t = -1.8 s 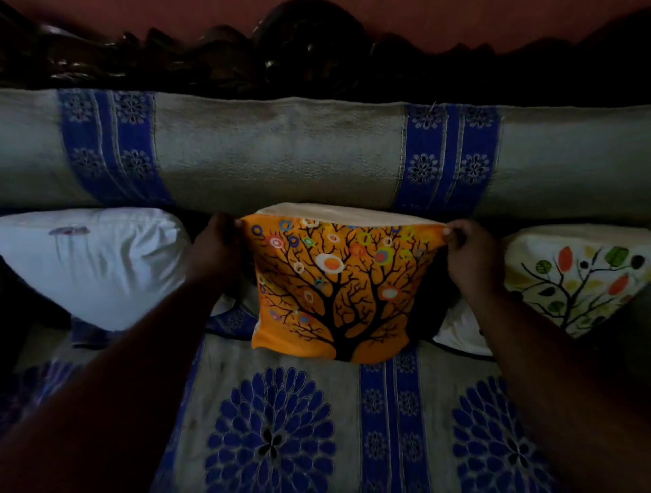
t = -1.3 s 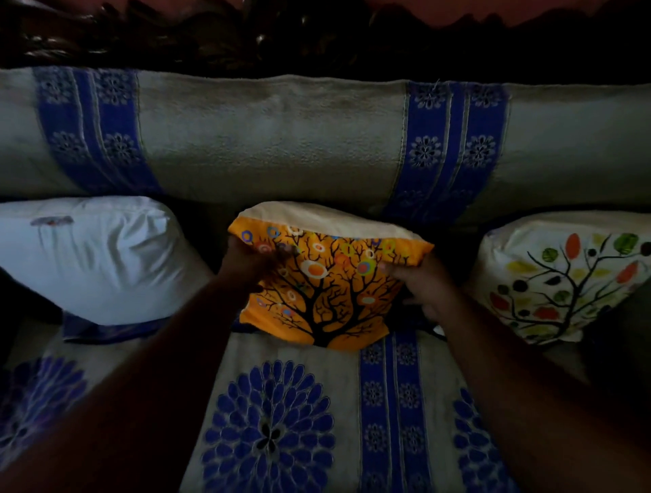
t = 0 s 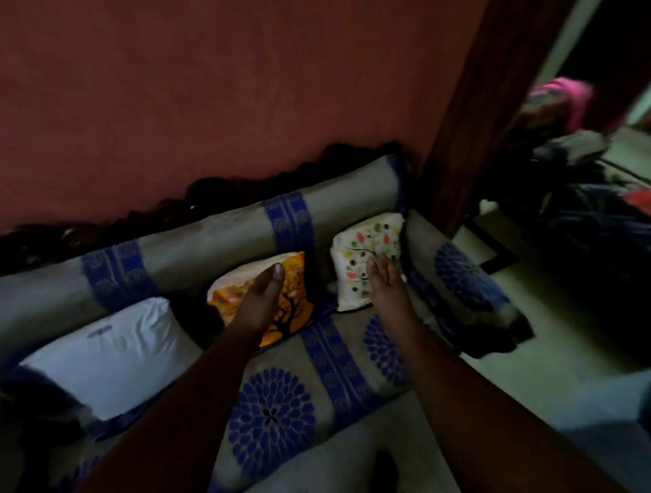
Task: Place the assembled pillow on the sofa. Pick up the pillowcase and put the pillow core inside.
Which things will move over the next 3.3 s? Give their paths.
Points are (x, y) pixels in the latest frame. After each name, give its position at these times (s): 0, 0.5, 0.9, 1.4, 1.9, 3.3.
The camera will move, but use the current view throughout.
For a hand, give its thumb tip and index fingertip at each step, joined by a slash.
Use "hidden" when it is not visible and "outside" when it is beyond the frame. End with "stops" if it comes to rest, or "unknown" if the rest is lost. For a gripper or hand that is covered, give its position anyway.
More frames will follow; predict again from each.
right hand: (369, 264)/(379, 255) outside outside outside outside outside

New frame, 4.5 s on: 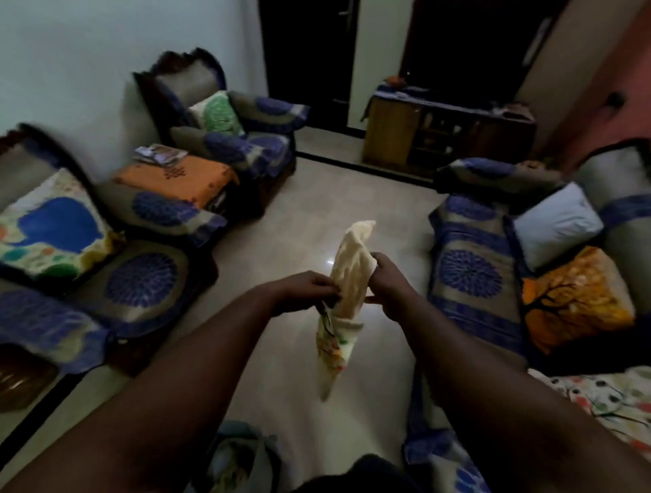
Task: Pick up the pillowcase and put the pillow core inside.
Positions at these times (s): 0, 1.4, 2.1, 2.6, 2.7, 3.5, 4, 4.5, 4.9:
cream pillowcase with colourful tree print: (343, 310) (490, 158) (520, 174) (516, 179) (516, 181) (523, 186) (523, 187) (520, 158) (500, 132)
white pillow core: (556, 226) (556, 226) (556, 226) (556, 226) (556, 226) (556, 226) (551, 223) (563, 197) (572, 160)
left hand: (335, 297)/(339, 302) (497, 146)/(498, 146) (514, 166)/(510, 168) (508, 165)/(509, 168) (509, 164)/(508, 168) (515, 170)/(520, 176) (517, 173)/(514, 175) (527, 146)/(520, 151) (517, 112)/(510, 121)
right hand: (358, 266)/(356, 259) (509, 155)/(505, 161) (532, 178)/(539, 188) (518, 181)/(517, 197) (519, 179)/(520, 200) (527, 197)/(550, 200) (549, 208)/(583, 206) (574, 177)/(585, 190) (571, 138)/(585, 156)

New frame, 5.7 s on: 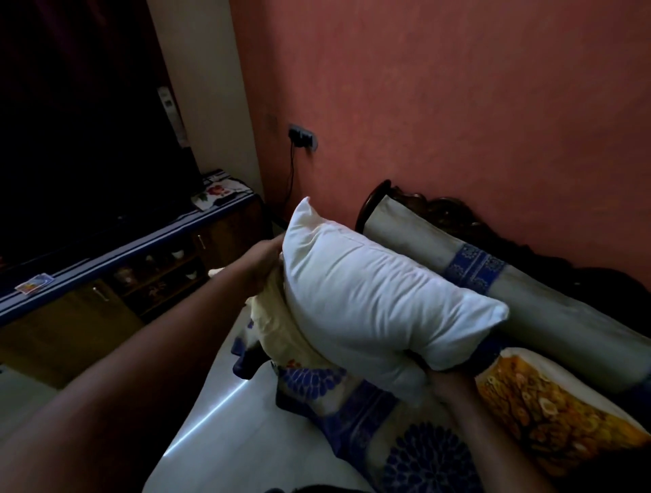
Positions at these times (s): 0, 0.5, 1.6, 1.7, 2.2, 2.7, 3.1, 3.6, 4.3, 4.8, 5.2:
cream pillowcase with colourful tree print: (273, 323) (280, 330) (357, 239) (354, 244) (325, 224) (325, 333) (334, 340) (318, 276) (401, 218) (370, 249) (387, 237)
white pillow core: (378, 303) (373, 339) (339, 357) (349, 356) (363, 362) (410, 345) (415, 351) (370, 330) (391, 324) (354, 359) (353, 336)
left hand: (300, 230)/(306, 250) (318, 272)/(324, 271) (350, 266)/(342, 264) (362, 271)/(352, 276) (402, 258)/(375, 248) (349, 284)/(337, 278) (356, 288)/(353, 303) (369, 301)/(369, 298) (361, 266)/(365, 247) (400, 292)/(382, 291) (371, 274)/(365, 278)
right hand: (428, 338)/(443, 329) (412, 326)/(408, 267) (350, 271)/(361, 259) (363, 272)/(365, 262) (348, 285)/(352, 279) (358, 310)/(362, 295) (362, 327)/(369, 310) (359, 360)/(389, 298) (372, 276)/(379, 260) (401, 281)/(390, 286) (396, 271)/(396, 270)

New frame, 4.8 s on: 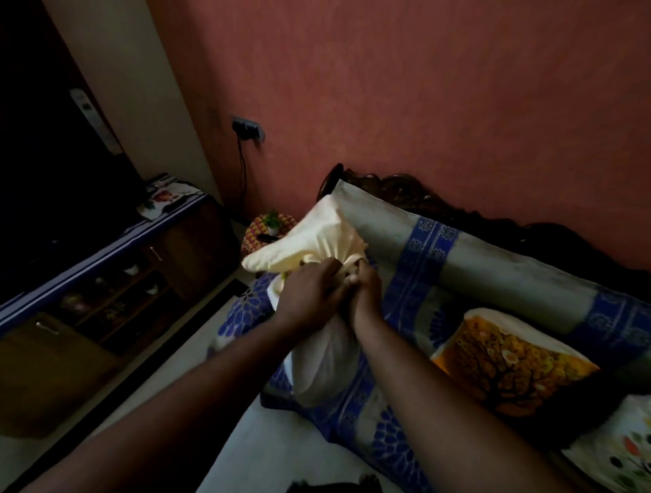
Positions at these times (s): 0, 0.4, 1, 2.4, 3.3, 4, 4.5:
cream pillowcase with colourful tree print: (317, 241) (333, 225) (314, 215) (293, 246) (334, 269) (321, 245) (356, 231)
white pillow core: (323, 351) (318, 328) (332, 320) (315, 339) (356, 380) (368, 336) (352, 347)
left hand: (351, 280)/(336, 281) (322, 265)/(318, 270) (317, 254)/(306, 253) (269, 268)/(273, 255) (345, 308)/(341, 299) (350, 264)/(347, 271) (363, 260)/(356, 264)
right hand: (355, 267)/(346, 274) (348, 258)/(349, 257) (333, 267)/(337, 245) (369, 300)/(356, 321) (355, 328)/(379, 311) (373, 310)/(407, 299) (350, 298)/(369, 272)

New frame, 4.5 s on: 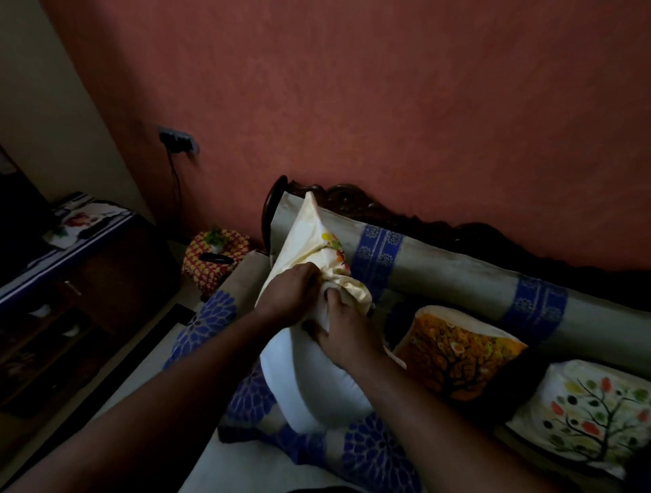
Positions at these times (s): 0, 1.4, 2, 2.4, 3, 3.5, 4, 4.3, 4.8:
cream pillowcase with colourful tree print: (310, 249) (311, 218) (299, 244) (309, 226) (351, 200) (342, 234) (311, 226) (317, 217) (297, 218)
white pillow core: (317, 371) (329, 338) (314, 372) (315, 345) (317, 299) (347, 329) (329, 320) (333, 312) (339, 299)
left hand: (321, 280)/(313, 282) (330, 266)/(325, 250) (336, 268)/(332, 270) (350, 263)/(329, 261) (304, 239)/(292, 243) (342, 302)/(323, 290) (273, 271)/(269, 270) (272, 262)/(266, 256) (259, 287)/(257, 269)
right hand: (311, 319)/(327, 290) (339, 276)/(358, 253) (330, 306)/(330, 300) (367, 257)/(389, 263) (369, 245)/(373, 238) (399, 266)/(394, 274) (376, 309)/(358, 325) (375, 325)/(357, 326) (348, 315)/(362, 305)

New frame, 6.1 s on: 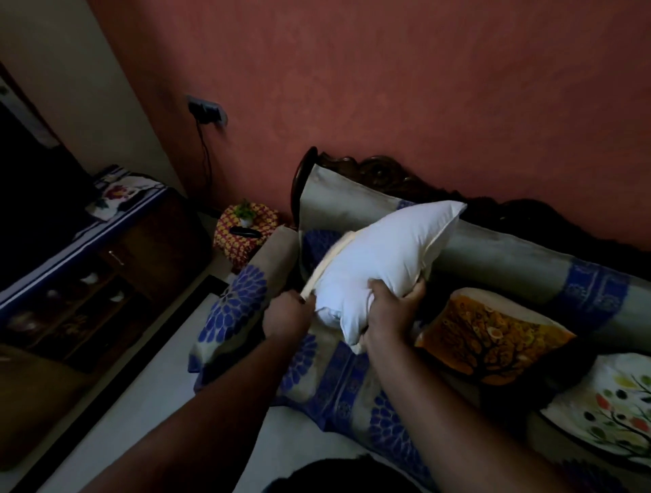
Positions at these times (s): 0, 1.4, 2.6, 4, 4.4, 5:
cream pillowcase with colourful tree print: (325, 264) (309, 240) (315, 229) (302, 291) (314, 230) (304, 230)
white pillow core: (381, 264) (348, 336) (316, 339) hidden hidden (316, 334)
left hand: (310, 294)/(299, 303) (339, 294)/(341, 288) (368, 280)/(344, 268) (418, 328)/(416, 325) (325, 257)/(320, 254) (283, 240)/(292, 246)
right hand: (367, 280)/(411, 266) (342, 298)/(343, 297) (359, 262)/(354, 270) unknown

